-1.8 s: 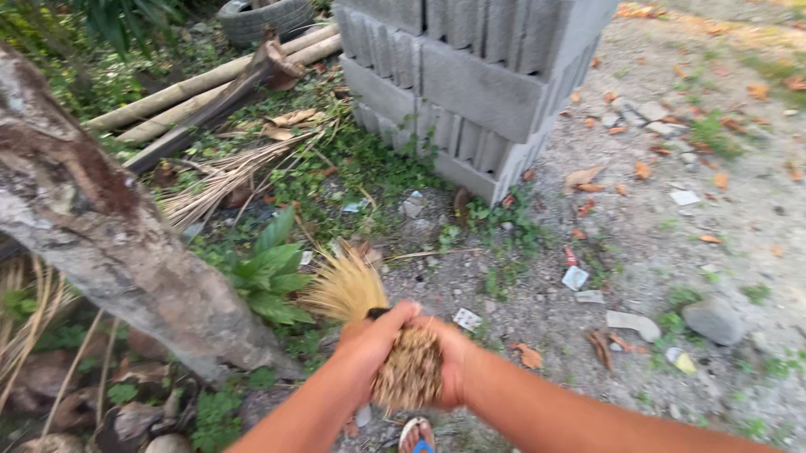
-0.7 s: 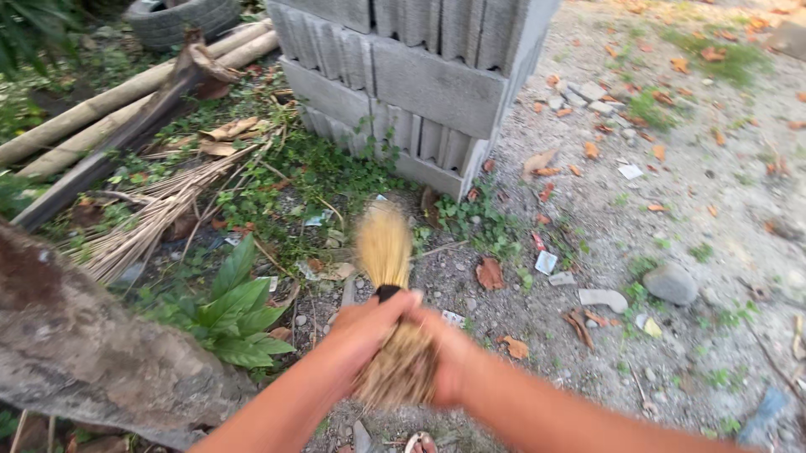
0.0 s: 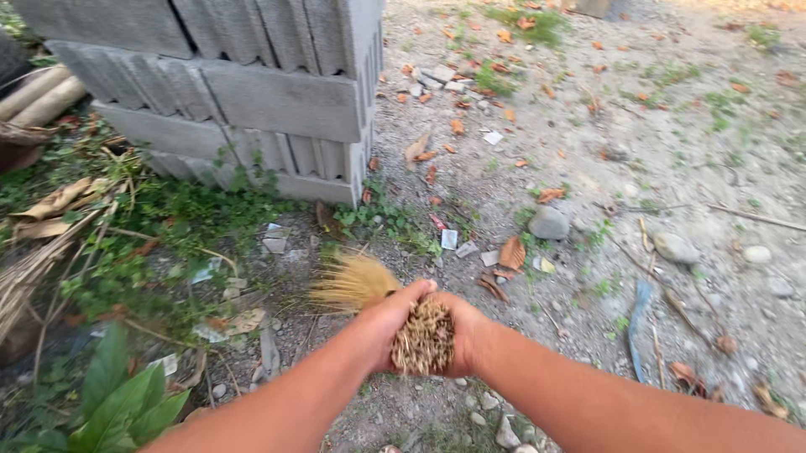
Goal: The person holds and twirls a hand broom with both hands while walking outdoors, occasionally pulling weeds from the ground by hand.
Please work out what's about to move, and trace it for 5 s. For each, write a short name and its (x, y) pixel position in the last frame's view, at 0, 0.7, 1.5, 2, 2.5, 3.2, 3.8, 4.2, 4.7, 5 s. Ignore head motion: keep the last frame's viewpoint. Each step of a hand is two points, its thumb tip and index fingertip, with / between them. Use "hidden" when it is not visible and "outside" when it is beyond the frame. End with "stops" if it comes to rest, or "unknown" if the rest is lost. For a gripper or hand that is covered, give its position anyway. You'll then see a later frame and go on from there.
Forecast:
straw hand broom with black band: (383, 292) (509, 338) (634, 372) (669, 372) (561, 323) (532, 248) (528, 249) (530, 259) (579, 278) (677, 275)
left hand: (432, 282)/(437, 306) (552, 346)/(539, 369) (678, 407)/(665, 411) (707, 408)/(688, 409) (617, 318)/(620, 348) (553, 232)/(547, 257) (554, 235)/(549, 262) (575, 268)/(558, 287) (628, 298)/(606, 306) (696, 290)/(674, 312)
right hand: (413, 292)/(386, 312) (529, 353)/(497, 372) (623, 405)/(601, 435) (633, 406)/(612, 427) (575, 330)/(553, 350) (532, 237)/(502, 243) (540, 244)/(505, 254) (563, 278)/(533, 287) (584, 312)/(550, 315) (652, 293)/(617, 292)

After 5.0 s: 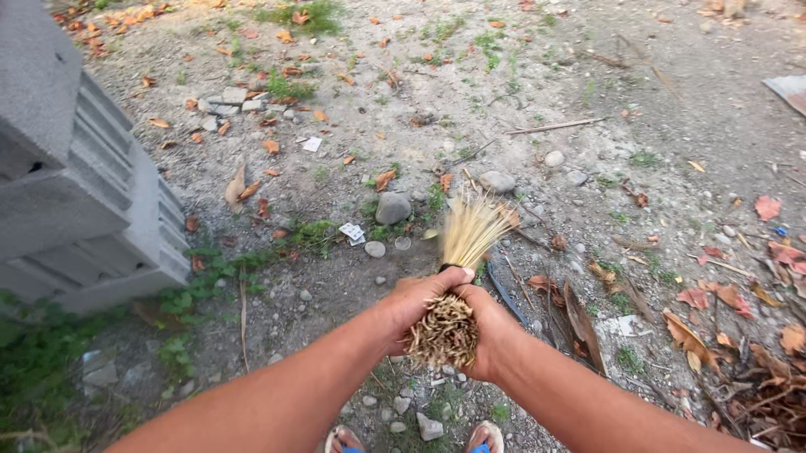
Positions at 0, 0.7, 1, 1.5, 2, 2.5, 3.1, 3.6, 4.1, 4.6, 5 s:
straw hand broom with black band: (458, 259) (530, 271) (522, 296) (658, 279) (668, 348) (614, 319) (586, 419) outside outside outside outside
left hand: (467, 275)/(468, 296) (548, 288)/(540, 294) (583, 291)/(564, 315) (697, 290)/(660, 305) (655, 349)/(630, 364) (622, 380)/(592, 333) outside/(545, 437) outside outside outside outside
right hand: (449, 283)/(419, 295) (523, 296)/(495, 311) (572, 296)/(550, 317) (641, 311)/(616, 322) (638, 297)/(600, 284) (590, 356)/(598, 346) outside outside outside outside outside

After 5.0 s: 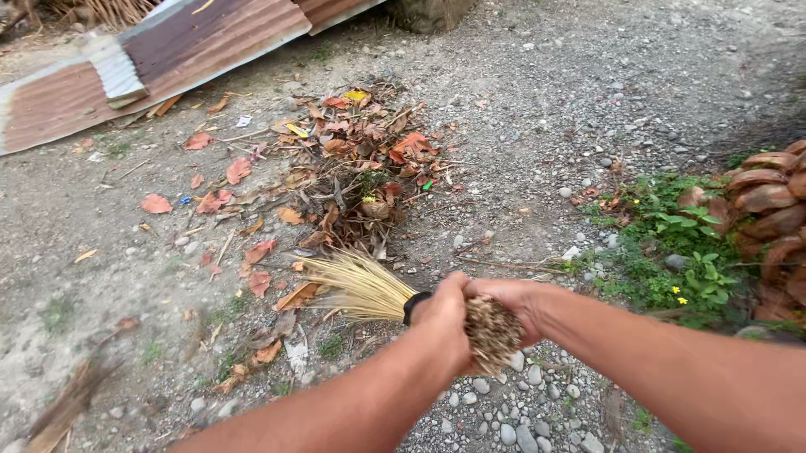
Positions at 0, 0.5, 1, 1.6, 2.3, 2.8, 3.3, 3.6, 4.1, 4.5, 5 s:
straw hand broom with black band: (411, 306) (451, 278) (459, 238) (420, 226) (278, 231) (327, 222) (375, 196) (404, 171) (456, 143) (401, 142) (428, 125)
pile of dry leaves and twigs: (353, 176) (353, 176) (383, 193) (412, 149) (332, 152) (279, 171) (302, 136) (316, 135) (390, 87) (360, 123) (340, 99)
left hand: (457, 274)/(462, 297) (484, 272)/(497, 291) (503, 230)/(495, 245) (464, 214)/(443, 238) (317, 209)/(297, 237) (342, 216)/(347, 232) (418, 187)/(386, 222) (416, 166)/(423, 180) (490, 129)/(472, 154) (425, 123)/(421, 145) (443, 124)/(446, 136)
right hand: (457, 295)/(450, 325) (467, 294)/(455, 316) (488, 253)/(480, 272) (456, 227)/(453, 246) (321, 229)/(300, 233) (346, 242)/(344, 257) (408, 203)/(392, 204) (409, 185)/(403, 199) (484, 147)/(473, 158) (423, 143)/(421, 157) (444, 134)/(441, 148)

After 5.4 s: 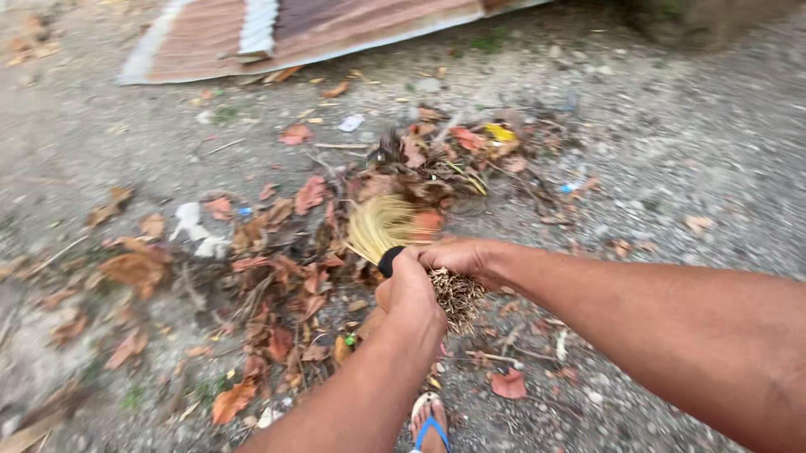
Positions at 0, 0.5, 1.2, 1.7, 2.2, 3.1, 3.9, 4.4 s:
straw hand broom with black band: (392, 257) (382, 236) (572, 311) (564, 361) (601, 341) (685, 251) (775, 101) (607, 160)
pile of dry leaves and twigs: (309, 252) (219, 239) (278, 293) (318, 304) (269, 295) (309, 215) (458, 165) (323, 149)
left hand: (417, 247)/(423, 261) (422, 242)/(361, 263) (600, 336)/(578, 324) (648, 381)/(549, 374) (668, 326)/(655, 350) (579, 142)/(541, 180) (651, 67)/(607, 114) (541, 78)/(538, 127)
right hand: (410, 270)/(402, 282) (435, 268)/(398, 237) (600, 359)/(585, 335) (642, 407)/(597, 385) (653, 353)/(629, 395) (779, 267)/(735, 299) outside (641, 151)/(632, 180)

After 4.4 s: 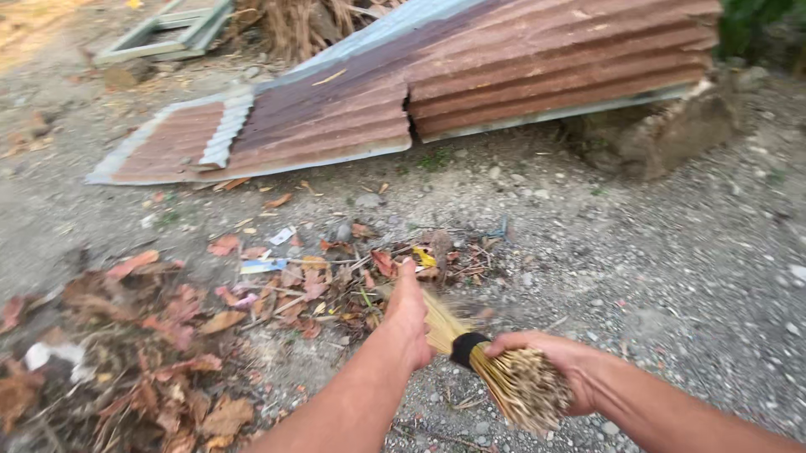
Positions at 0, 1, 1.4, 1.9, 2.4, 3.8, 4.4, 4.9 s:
straw hand broom with black band: (467, 349) (599, 190) (495, 208) (516, 171) (490, 190) (381, 167) (337, 138) (374, 174)
pile of dry leaves and twigs: (145, 340) (288, 257) (330, 228) (286, 227) (232, 259) (225, 244) (281, 198) (325, 204)
left hand: (405, 262)/(422, 295) (459, 168)/(457, 207) (448, 168)/(461, 196) (427, 144)/(426, 174) (370, 163)/(373, 194) (310, 165)/(316, 197) (326, 188)/(331, 220) (367, 227)/(364, 253)
right hand: (494, 348)/(496, 372) (622, 190)/(623, 216) (516, 206)/(519, 226) (522, 175)/(527, 189) (509, 174)/(515, 190) (402, 166)/(395, 175) (359, 140)/(356, 154) (399, 177)/(399, 187)

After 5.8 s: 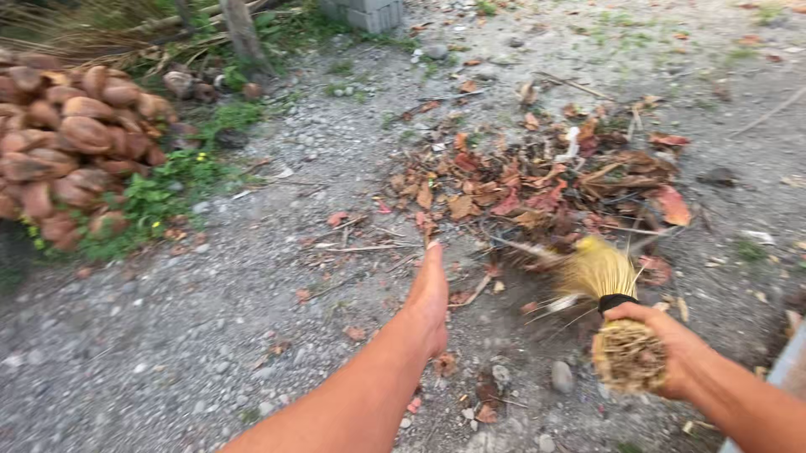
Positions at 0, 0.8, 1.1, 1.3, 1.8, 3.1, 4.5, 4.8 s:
straw hand broom with black band: (617, 303) (495, 293) (319, 336) (339, 332) (260, 301) (313, 168) (271, 135) (229, 136)
pile of dry leaves and twigs: (548, 189) (481, 201) (457, 198) (464, 195) (381, 189) (378, 136) (323, 112) (316, 83)
left hand: (438, 243)/(432, 265) (304, 272)/(319, 293) (266, 261)/(296, 273) (258, 255)/(278, 284) (188, 238)/(218, 257) (205, 172)/(225, 207) (189, 122)/(206, 156) (222, 105)/(245, 136)
right hand: (608, 313)/(605, 327) (452, 309)/(445, 324) (320, 371)/(320, 389) (356, 319)/(352, 344) (270, 326)/(259, 348) (287, 189)/(282, 206) (262, 148)/(255, 160) (242, 134)/(237, 147)

